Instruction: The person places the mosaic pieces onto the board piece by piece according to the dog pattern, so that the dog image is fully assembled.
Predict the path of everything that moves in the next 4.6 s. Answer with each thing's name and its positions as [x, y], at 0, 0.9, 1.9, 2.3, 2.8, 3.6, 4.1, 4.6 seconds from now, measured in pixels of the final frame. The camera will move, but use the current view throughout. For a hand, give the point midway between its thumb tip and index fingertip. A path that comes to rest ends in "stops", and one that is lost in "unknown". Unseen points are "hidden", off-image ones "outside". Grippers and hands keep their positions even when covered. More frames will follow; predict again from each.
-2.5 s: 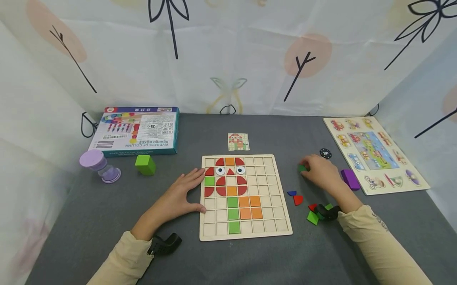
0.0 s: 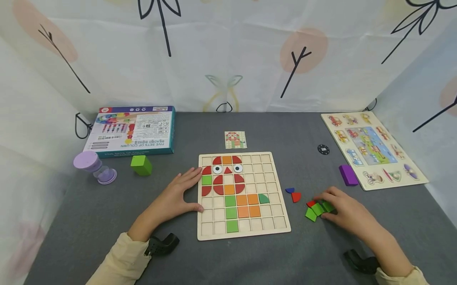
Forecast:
light green square tile: [318, 209] [268, 209] stops
light green square tile: [311, 215] [311, 215] [311, 215] [311, 215] [306, 214] [269, 224] stops
right hand: [314, 211] [265, 214] [294, 217] [307, 218] [298, 218] [261, 228] [261, 228] [291, 199]

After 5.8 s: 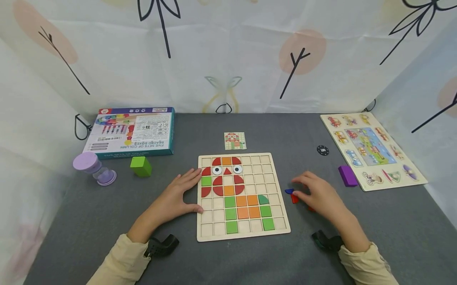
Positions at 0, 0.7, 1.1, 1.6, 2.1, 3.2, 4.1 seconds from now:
red quarter-circle tile: [294, 199] [298, 195] [298, 197] [297, 195] [255, 170] [247, 169] [247, 169]
right hand: [288, 189] [288, 195] [294, 200] [292, 197] [252, 174] [248, 168] [319, 207]

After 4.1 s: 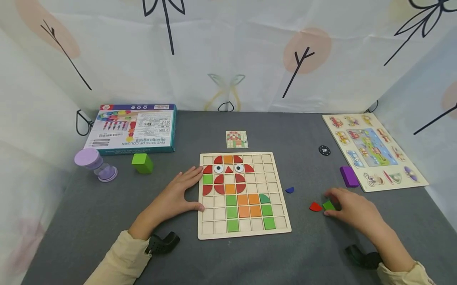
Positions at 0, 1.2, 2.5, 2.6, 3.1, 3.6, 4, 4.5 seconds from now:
light green square tile: [328, 206] [252, 177] stops
red quarter-circle tile: [315, 207] [315, 207] [315, 207] [314, 207] [308, 203] [260, 187] [252, 187] [252, 187]
right hand: [320, 207] [246, 179] [308, 205] [310, 208] [305, 206] [259, 192] [249, 191] [251, 190]

